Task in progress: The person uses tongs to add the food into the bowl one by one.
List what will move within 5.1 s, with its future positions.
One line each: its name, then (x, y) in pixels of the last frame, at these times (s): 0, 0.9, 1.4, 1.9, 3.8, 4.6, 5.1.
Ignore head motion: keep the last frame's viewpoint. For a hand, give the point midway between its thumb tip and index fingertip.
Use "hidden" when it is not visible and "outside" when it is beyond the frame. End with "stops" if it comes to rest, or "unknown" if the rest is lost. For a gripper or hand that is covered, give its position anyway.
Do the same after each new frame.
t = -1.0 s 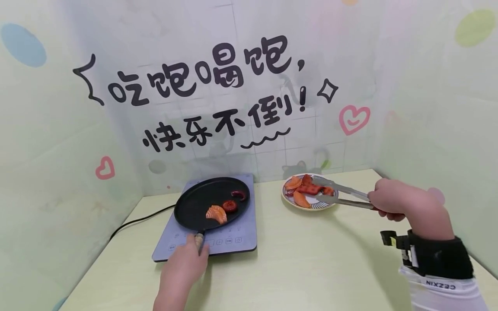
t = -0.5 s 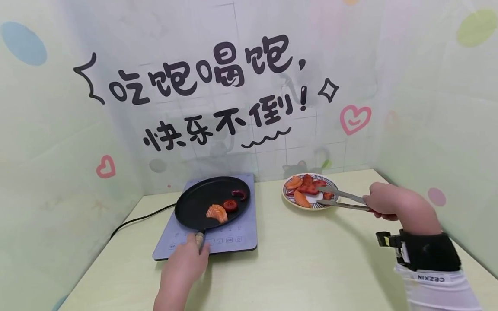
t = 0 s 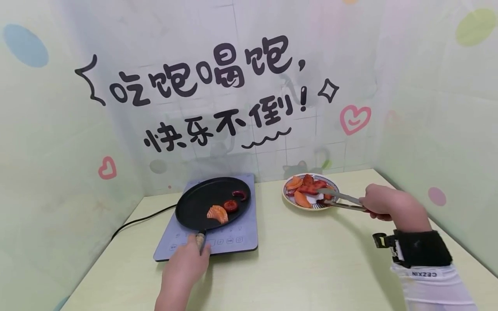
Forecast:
metal tongs with red handles: (352, 202) (337, 201) (334, 201) hidden (335, 196) (340, 188) (340, 188)
red chicken wing: (310, 186) (310, 186) (310, 186) (310, 186) (309, 182) (318, 172) (321, 171)
right hand: (356, 208) (343, 211) (340, 212) unknown

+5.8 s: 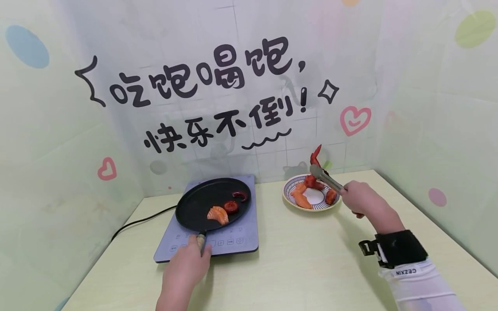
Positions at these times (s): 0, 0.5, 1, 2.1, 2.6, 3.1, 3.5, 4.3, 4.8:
metal tongs with red handles: (335, 184) (325, 182) (296, 185) (245, 198) (245, 196) (240, 192) (243, 188) (237, 189) (237, 193)
red chicken wing: (314, 166) (300, 159) (271, 161) (223, 187) (225, 189) (224, 192) stops
right hand: (335, 198) (322, 194) (296, 199) (245, 204) (243, 201) (237, 195) (241, 190) (241, 196) (241, 201)

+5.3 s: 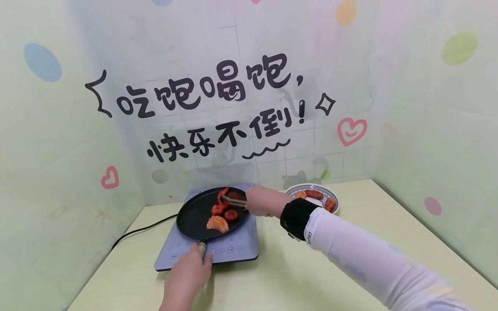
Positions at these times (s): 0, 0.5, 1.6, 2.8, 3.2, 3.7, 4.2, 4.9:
metal tongs with red handles: (240, 203) (241, 205) (298, 172) (328, 188) (337, 193) (338, 185) (325, 179) (284, 175)
reddish-brown sausage: (314, 194) (314, 194) (314, 194) (318, 194) (319, 194) (321, 187) (308, 181) (269, 178)
right hand: (244, 210) (243, 210) (300, 182) unknown

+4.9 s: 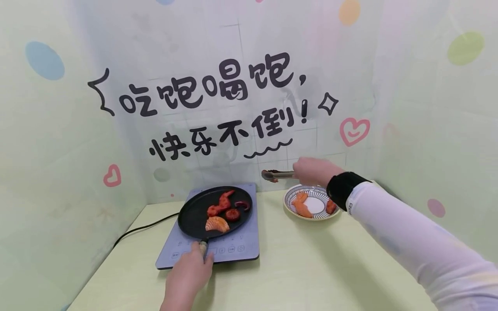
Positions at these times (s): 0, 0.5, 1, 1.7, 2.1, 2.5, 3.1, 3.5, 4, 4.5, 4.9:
metal tongs with red handles: (286, 175) (266, 179) (254, 190) (256, 193) (256, 193) (259, 188) (281, 182) (295, 181) (309, 181) (317, 181) (319, 181)
reddish-brown sausage: (271, 178) (251, 181) (237, 192) (239, 195) stops
right hand: (293, 182) (273, 188) (266, 196) (264, 200) (263, 201) (265, 197) (292, 194) (304, 190) (320, 191) (328, 191) (328, 190)

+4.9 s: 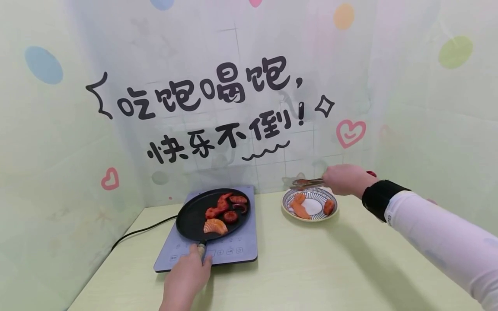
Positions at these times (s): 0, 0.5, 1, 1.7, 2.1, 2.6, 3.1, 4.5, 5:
metal tongs with red handles: (316, 182) (322, 183) (327, 186) (334, 184) (341, 188) (344, 189) (345, 189) (339, 189) (338, 189)
right hand: (325, 191) (331, 188) (335, 190) (344, 186) (351, 188) (353, 186) (352, 185) (344, 184) (344, 184)

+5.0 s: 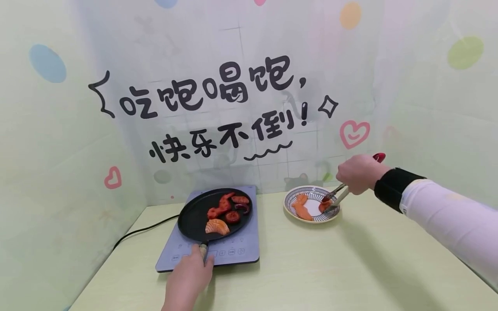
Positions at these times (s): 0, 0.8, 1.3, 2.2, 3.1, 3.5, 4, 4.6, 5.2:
metal tongs with red handles: (342, 191) (337, 193) (342, 197) (340, 207) (339, 207) (339, 207) (332, 208) (336, 207) (333, 201)
small red-orange meat piece: (326, 205) (320, 198) (318, 194) (322, 195) (322, 194) (322, 193) (315, 195) (318, 194) (310, 184)
right hand: (347, 186) (342, 193) (345, 204) (341, 220) (341, 218) (340, 218) (333, 219) (337, 218) (332, 212)

